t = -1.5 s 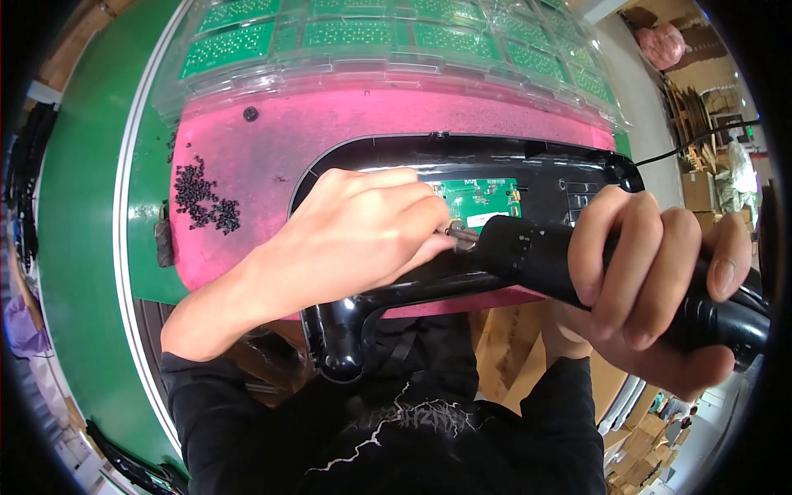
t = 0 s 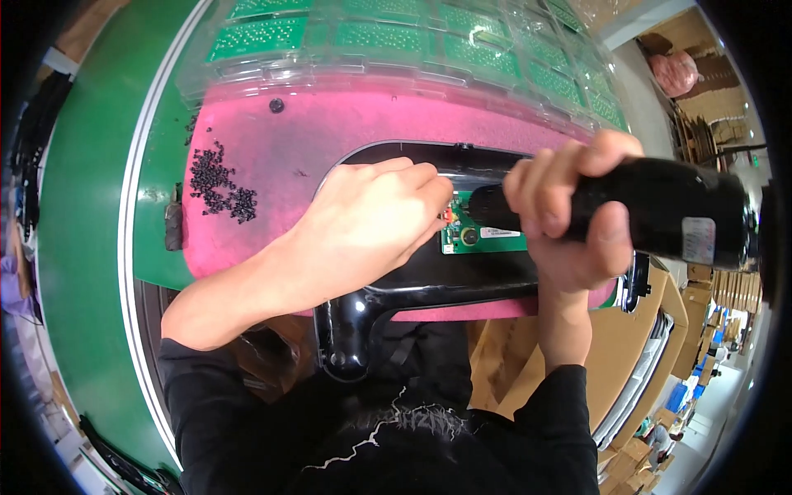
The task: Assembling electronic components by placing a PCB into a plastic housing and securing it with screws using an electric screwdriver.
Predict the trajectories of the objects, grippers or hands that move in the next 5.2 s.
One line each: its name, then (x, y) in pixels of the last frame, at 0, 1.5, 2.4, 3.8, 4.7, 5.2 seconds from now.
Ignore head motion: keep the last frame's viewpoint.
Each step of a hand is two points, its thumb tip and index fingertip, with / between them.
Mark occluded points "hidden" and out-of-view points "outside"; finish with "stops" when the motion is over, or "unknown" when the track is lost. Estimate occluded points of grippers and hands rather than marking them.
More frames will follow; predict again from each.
black electric screwdriver: (619, 208) (589, 190) (617, 261) (582, 260) (648, 252) (648, 251)
left hand: (435, 221)/(429, 201) (431, 209)/(436, 192) (449, 194)/(440, 186) (434, 246)/(427, 229) (441, 235)/(464, 199) (432, 243)/(453, 214)
right hand: (626, 213)/(587, 146) (640, 190)/(643, 119) (592, 320)/(605, 219) (679, 314)/(678, 239) (679, 249)/(667, 208) (655, 232)/(647, 197)

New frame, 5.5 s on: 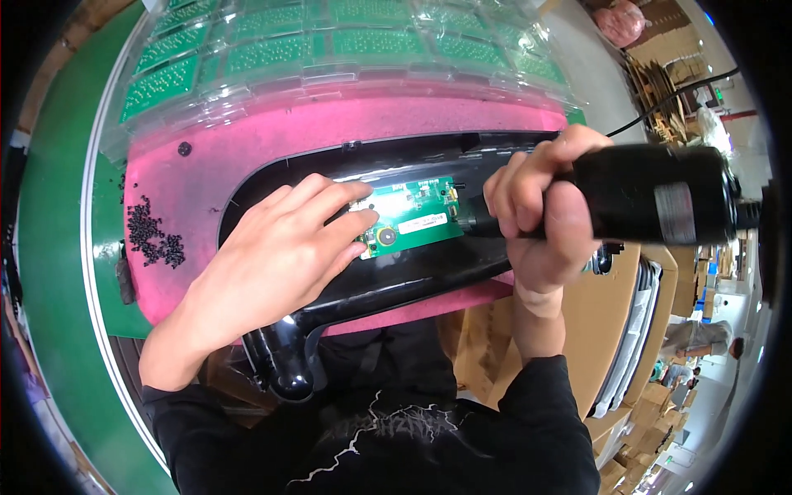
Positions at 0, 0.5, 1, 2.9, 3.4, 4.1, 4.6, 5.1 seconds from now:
black electric screwdriver: (613, 198) (527, 103) (588, 158) stops
black plastic housing: (408, 233) (403, 235) (442, 236) hidden hidden (101, 450) stops
green circuit board: (410, 217) (406, 225) (414, 247) hidden hidden (110, 469) stops
black plastic housing: hidden (628, 342) (628, 342) (600, 332) (603, 341) (618, 336) (483, 284) (472, 275)
left hand: (350, 253)/(362, 219) (305, 183)/(311, 138) (309, 210)/(307, 190) (31, 277)/(25, 266) (400, 356)/(409, 343) (482, 406)/(474, 328) (342, 333)/(317, 306) (401, 280)/(387, 264)
right hand: (562, 188)/(552, 139) (642, 152)/(624, 113) unknown

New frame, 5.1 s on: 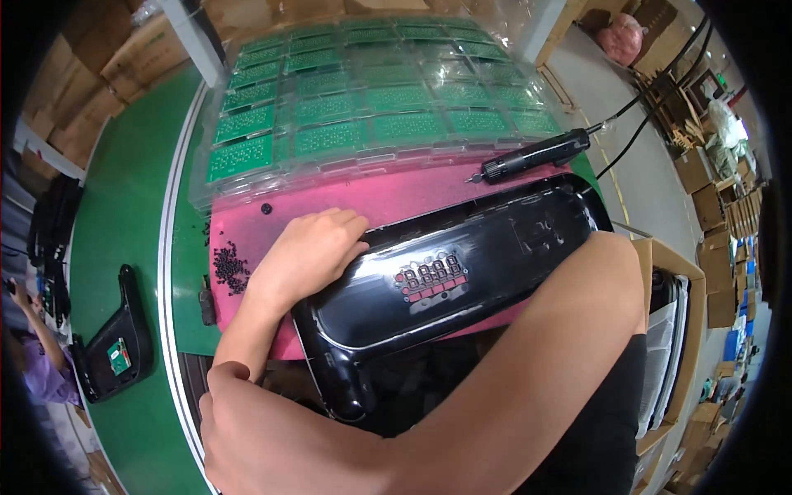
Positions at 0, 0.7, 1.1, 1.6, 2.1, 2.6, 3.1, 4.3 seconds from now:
black plastic housing: (445, 275) (452, 262) (432, 255) (416, 273) stops
green circuit board: hidden (320, 58) (288, 39) (392, 190) (412, 227) (392, 253) (380, 243) (366, 240)
left hand: (356, 251)/(346, 240) (365, 227)/(356, 219) (350, 200)/(348, 175) (341, 217)/(347, 158) (370, 260)/(372, 189) (361, 290)/(362, 236) (347, 286)/(345, 234) (337, 282)/(333, 230)
right hand: (319, 452)/(306, 422) (301, 82)/(309, 65) (314, 65)/(305, 43) (419, 184)/(411, 155) (461, 265)/(473, 185) (439, 280)/(448, 229) (426, 270)/(433, 224) (414, 262)/(422, 225)

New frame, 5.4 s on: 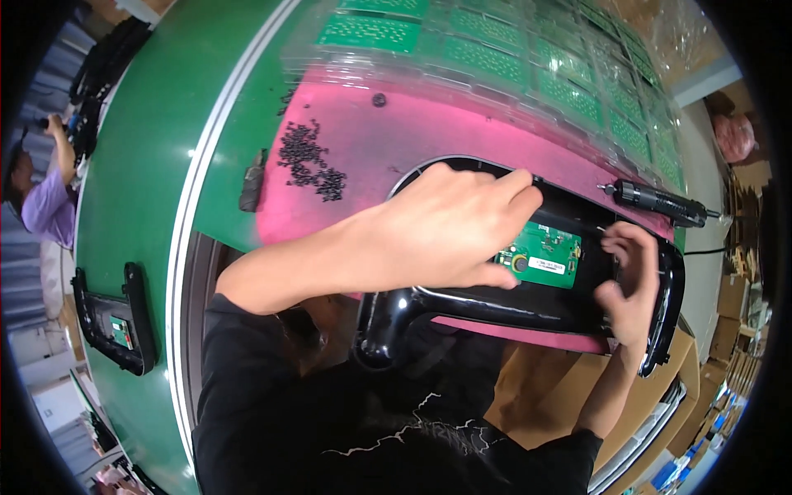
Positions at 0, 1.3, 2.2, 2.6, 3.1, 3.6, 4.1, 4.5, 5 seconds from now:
black electric screwdriver: (656, 203) (661, 214) (666, 294) (661, 288) (670, 270) (677, 244) (674, 229) (663, 275) (658, 296)
green circuit board: (538, 254) (534, 222) stops
bunch of small black screws: hidden hidden (574, 199) (576, 193) (603, 201) (590, 207) (586, 207) (583, 208) (561, 216)
left hand: (494, 264)/(511, 202) (557, 155)/(561, 144) (535, 216)/(541, 196) (529, 205)/(541, 183) (531, 152)/(538, 144) (511, 218)/(515, 200) (500, 218)/(503, 204) (515, 216)/(511, 202) (530, 221)/(539, 208)
right hand: (598, 280)/(628, 227) (755, 246)/(733, 185) unknown

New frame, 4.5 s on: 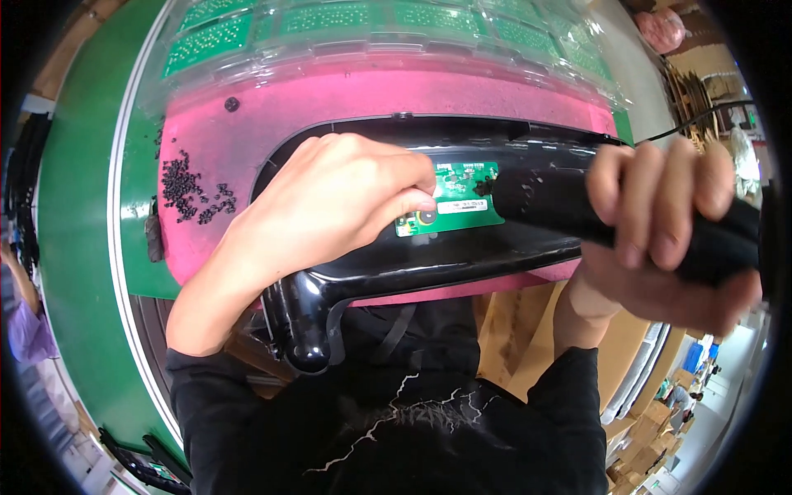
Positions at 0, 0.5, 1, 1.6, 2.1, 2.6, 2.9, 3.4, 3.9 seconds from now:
black electric screwdriver: (625, 217) (621, 250) (609, 202) (576, 178) (554, 149) (547, 168) (559, 183) (603, 201) (595, 214)
bunch of small black screws: (484, 187) (460, 203) (432, 173) hidden hidden hidden (392, 183) (448, 182) (446, 188)
left hand: (420, 204)/(411, 189) (434, 209)/(439, 191) (412, 179)/(417, 155) (391, 144)/(383, 124) (385, 165)/(372, 156) (368, 167)/(364, 163) (390, 181)/(381, 166) (423, 201)/(415, 182) (428, 201)/(420, 179)
right hand: (735, 333)/(710, 205) (730, 399)/(742, 289) (742, 371)/(731, 201) (715, 219)/(563, 98) (684, 179)/(523, 74) (689, 191)/(528, 90) (741, 309)/(650, 133) (745, 319)/(722, 194) (731, 336)/(721, 223)

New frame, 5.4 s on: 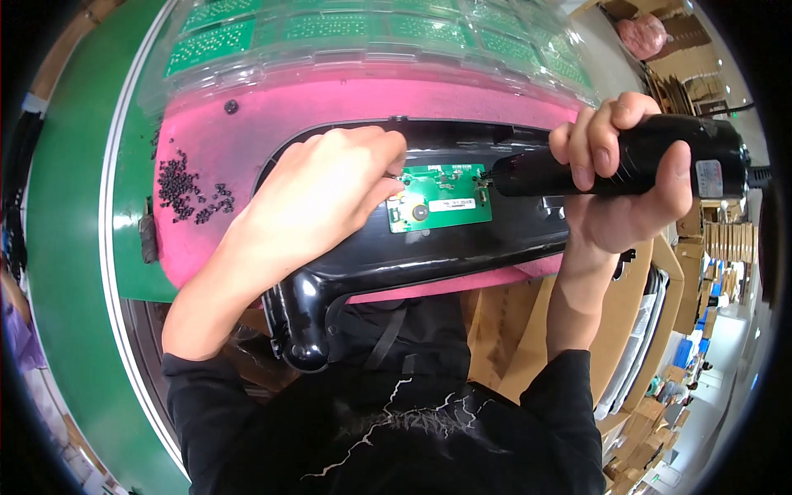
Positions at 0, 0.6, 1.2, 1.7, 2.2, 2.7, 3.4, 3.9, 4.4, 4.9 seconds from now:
black electric screwdriver: (619, 163) (611, 143) (607, 215) (611, 241) (634, 225) (629, 193) (591, 235) (581, 224) (558, 204) (567, 99)
bunch of small black screws: (484, 181) (473, 191) (462, 202) (466, 210) hidden hidden hidden hidden hidden hidden
left hand: (392, 185)/(385, 164) (392, 175)/(384, 165) (431, 211)/(420, 196) (430, 214)/(426, 200) (408, 173)/(410, 166) (419, 173)/(406, 166) (421, 201)/(421, 188) (407, 152)/(415, 144) (389, 122)/(419, 95) (396, 141)/(461, 75)
right hand: (687, 149)/(624, 109) (657, 141)/(590, 97) (739, 277)/(704, 203) (729, 343)/(721, 245) (699, 272)/(637, 187) (673, 212)/(593, 159) (721, 353)/(697, 226) (690, 287)/(581, 183) (632, 287)/(478, 144) (657, 139)/(643, 117)

